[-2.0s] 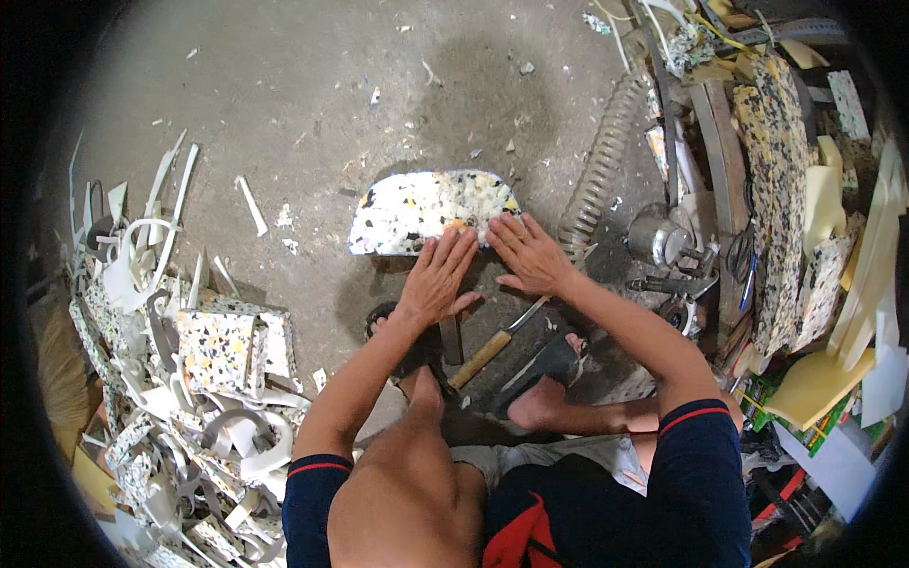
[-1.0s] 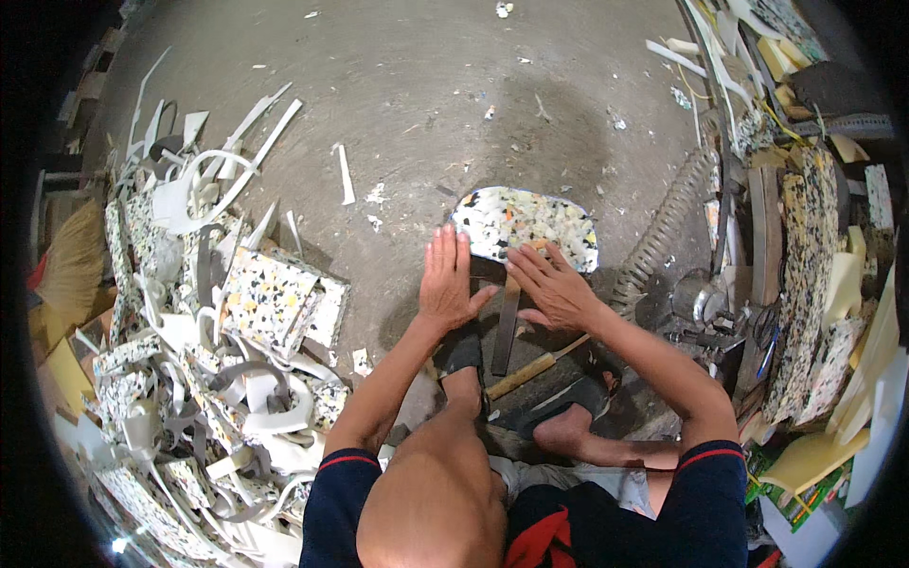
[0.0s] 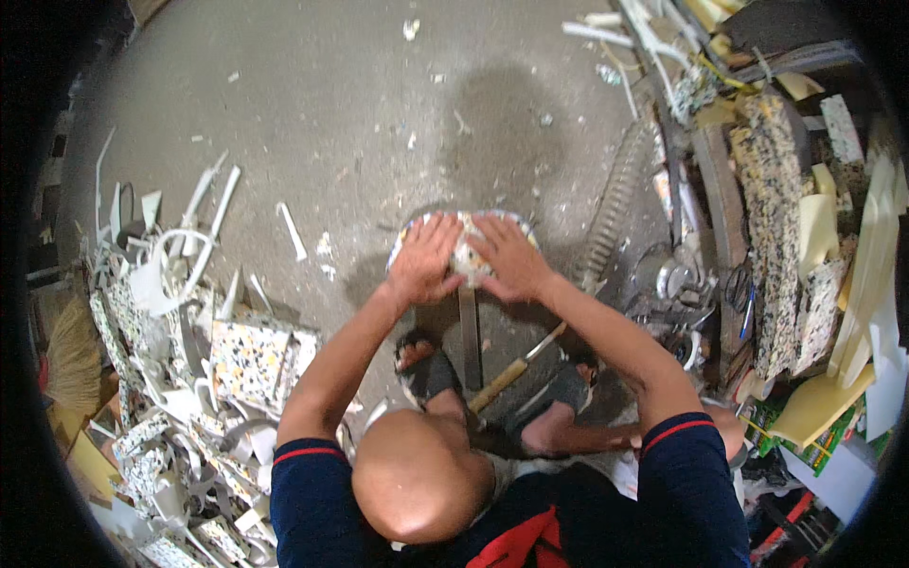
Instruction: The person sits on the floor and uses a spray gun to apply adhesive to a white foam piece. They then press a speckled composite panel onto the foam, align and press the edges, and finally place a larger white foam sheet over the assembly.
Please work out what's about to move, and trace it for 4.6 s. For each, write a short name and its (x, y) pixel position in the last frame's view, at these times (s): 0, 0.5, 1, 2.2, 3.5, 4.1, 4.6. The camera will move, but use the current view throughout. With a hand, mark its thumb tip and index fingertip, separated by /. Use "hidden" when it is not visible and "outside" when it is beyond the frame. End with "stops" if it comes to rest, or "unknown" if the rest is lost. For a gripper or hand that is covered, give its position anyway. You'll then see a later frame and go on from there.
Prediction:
speckled foam pad with metal bar: (464, 248) (464, 248) (464, 248) (464, 248) (464, 248) (464, 251) (475, 291)
left hand: (460, 273)/(455, 219) (463, 284)/(455, 217) (455, 280)/(456, 217) (442, 243)/(433, 209) (447, 232)/(433, 197) (396, 220)/(395, 240) (430, 251)/(411, 253)
right hand: (480, 283)/(468, 235) (476, 281)/(468, 220) (471, 278)/(468, 219) (459, 263)/(464, 211) (490, 222)/(511, 192) (485, 200)/(509, 222) (487, 257)/(518, 257)

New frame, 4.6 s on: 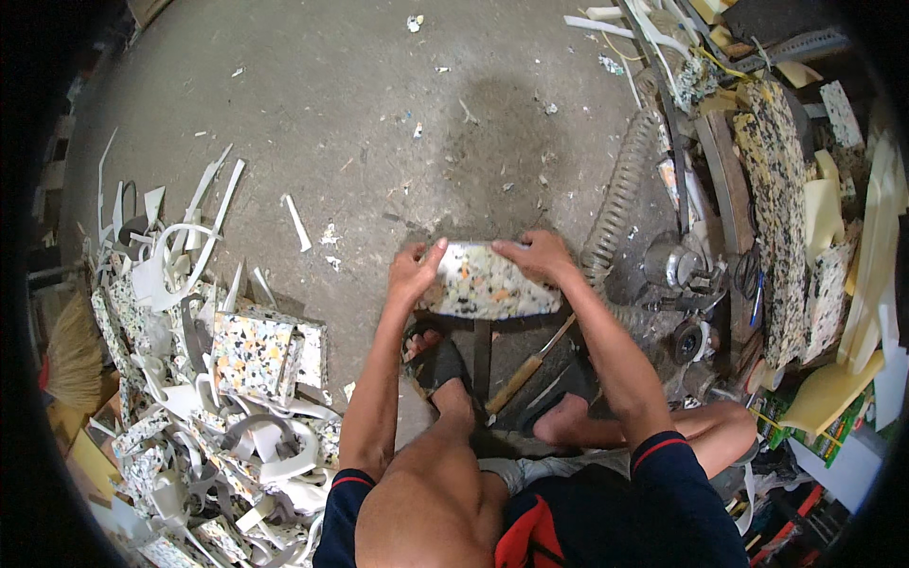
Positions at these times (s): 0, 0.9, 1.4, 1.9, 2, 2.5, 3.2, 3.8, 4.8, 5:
speckled foam pad with metal bar: (484, 281) (473, 343) (476, 336) (459, 341) (457, 341) (484, 334) (480, 313) (463, 263) (445, 232) (445, 232)
left hand: (438, 244)/(419, 248) (435, 316)/(413, 300) (479, 364)/(446, 298) (481, 368)/(447, 306) (481, 366)/(447, 304) (466, 356)/(439, 296) (466, 288)/(429, 271) (449, 219)/(417, 223) (503, 315)/(485, 256) (492, 317)/(471, 259)
right hand: (495, 249)/(526, 250) (495, 342)/(531, 310) (492, 356)/(524, 303) (489, 348)/(484, 320) (479, 347)/(476, 329) (561, 237)/(560, 223) (521, 243)/(513, 258) (525, 199)/(526, 226) (505, 305)/(497, 249) (519, 305)/(508, 251)

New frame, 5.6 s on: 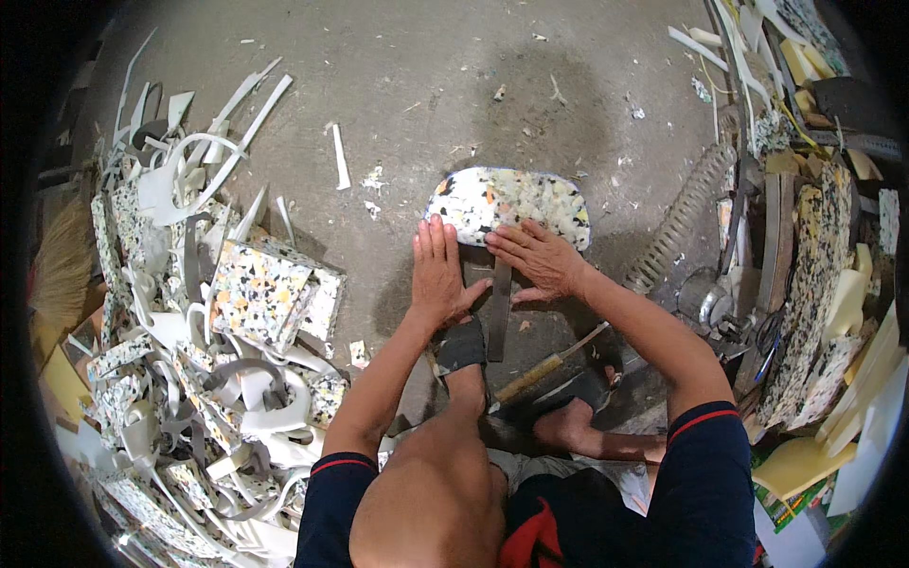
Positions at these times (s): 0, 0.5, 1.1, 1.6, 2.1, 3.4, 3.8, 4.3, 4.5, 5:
speckled foam pad with metal bar: (507, 210) (507, 210) (507, 210) (507, 210) (507, 210) hidden (850, 325) (702, 246) (684, 238) (689, 276)
left hand: (487, 284)/(446, 227) (406, 190)/(398, 177) (428, 188)/(399, 163) (439, 188)/(414, 166) (502, 174)/(489, 146) (684, 433)/(637, 427) (623, 515)/(621, 485) (573, 423)/(553, 408) (566, 405)/(551, 386) (577, 410)/(566, 392)
right hand: (516, 301)/(492, 246) (476, 309)/(446, 252) (515, 285)/(508, 231) (572, 199)/(599, 184) (532, 161)/(551, 135) (818, 389)/(840, 329) (768, 558)/(769, 556) (718, 437)/(710, 427) (678, 404)/(682, 396) (755, 417)/(748, 401)

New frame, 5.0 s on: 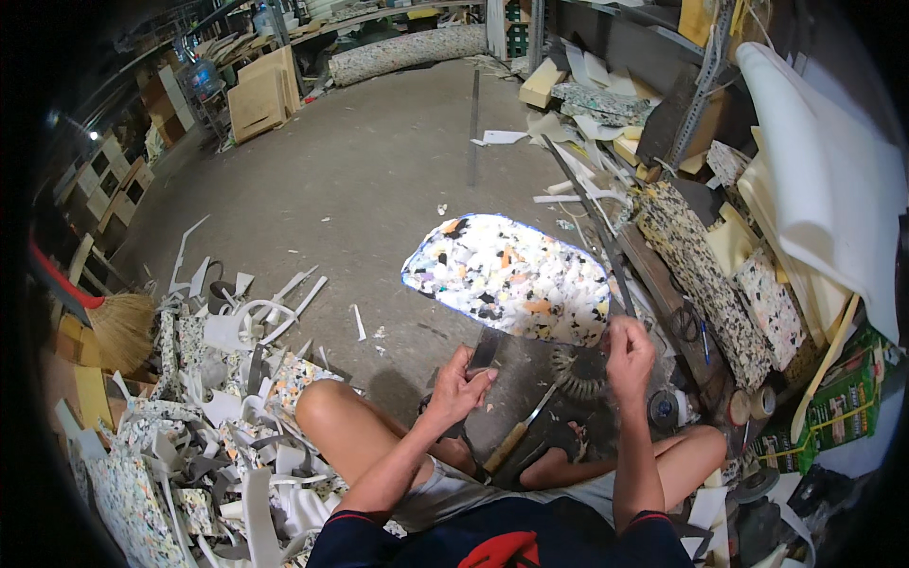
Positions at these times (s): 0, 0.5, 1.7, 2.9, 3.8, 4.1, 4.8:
speckled foam pad with metal bar: (507, 280) (533, 314) (581, 355) (573, 347) (502, 273) (488, 256) (483, 252)
left hand: (493, 372)/(482, 364) (498, 384)/(488, 373) (510, 406)/(499, 398) (516, 413)/(505, 404) (498, 368)/(488, 367) (495, 350)/(486, 348) (494, 349)/(485, 345)
right hand: (617, 325)/(611, 325) (561, 350)/(582, 250) (575, 399)/(570, 297) (599, 288)/(602, 311) (598, 269)/(579, 272) (591, 295)/(572, 273) (587, 303)/(557, 280)

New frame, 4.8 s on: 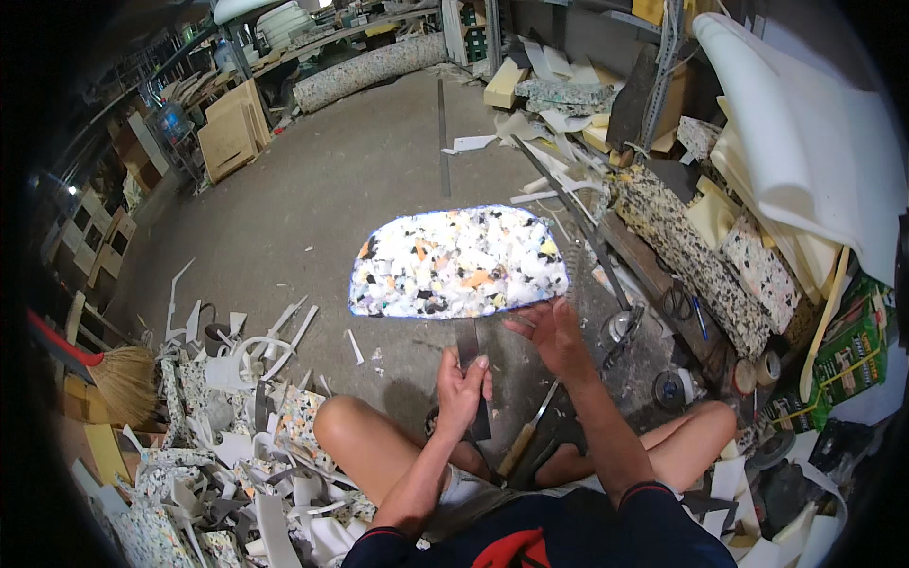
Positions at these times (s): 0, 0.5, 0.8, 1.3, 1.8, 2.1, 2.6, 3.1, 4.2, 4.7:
speckled foam pad with metal bar: (459, 264) (452, 271) (441, 295) (448, 285) (467, 273) (471, 277) (473, 285) (442, 284) (463, 296) (467, 292)
left hand: (484, 357)/(475, 355) (481, 354)/(474, 355) (464, 363)/(464, 363) (459, 365)/(468, 367) (490, 358)/(484, 362) (494, 360)/(486, 362) (493, 358)/(494, 359) (474, 355)/(476, 358) (490, 377)/(485, 375) (483, 378)/(486, 369)
right hand: (568, 299)/(536, 281) (542, 276)/(543, 251) (473, 362)/(547, 274) (464, 363)/(540, 276) (541, 272)/(530, 282) (547, 277)/(532, 286) (546, 288)/(538, 292) (615, 352)/(618, 355) (430, 317)/(437, 311) (431, 349)/(433, 303)

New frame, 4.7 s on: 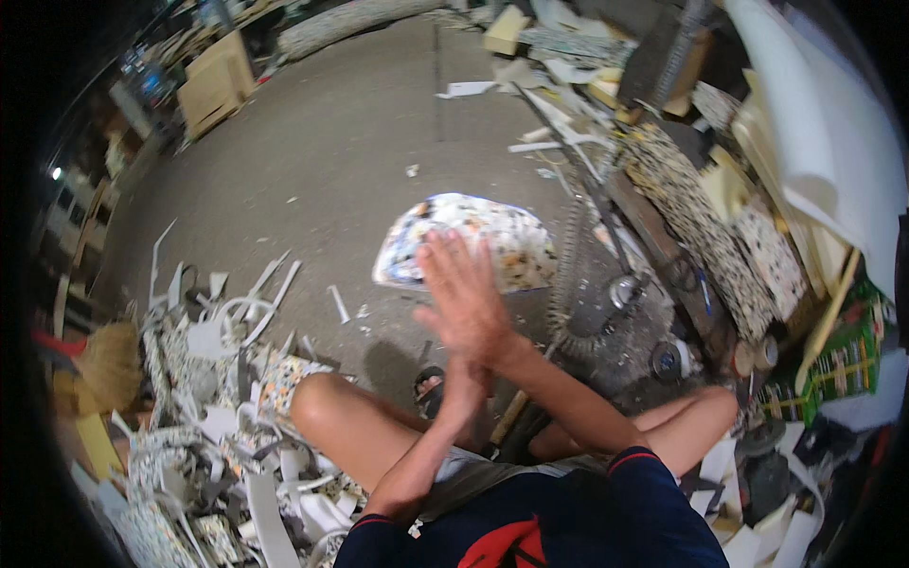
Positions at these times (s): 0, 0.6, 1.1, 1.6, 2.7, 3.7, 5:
speckled foam pad with metal bar: (466, 244) (413, 239) (408, 223) (407, 226) (412, 227) (420, 237) (412, 248)
metal spray gun with coiled hose: (625, 297) (625, 297) (623, 298) (595, 297) (550, 328) (421, 384) (563, 339)
left hand: (480, 343)/(483, 333) (451, 318)/(455, 323) (457, 305)/(459, 309) (453, 305)/(453, 311) (457, 309)/(455, 315) (456, 326)/(465, 321) (448, 323)/(446, 330)
right hand: (424, 312)/(428, 258) (612, 328)/(641, 324) (628, 301)/(639, 300) (596, 307)/(589, 300) (563, 330)/(560, 339) (486, 377)/(469, 370) (607, 300)/(574, 315)

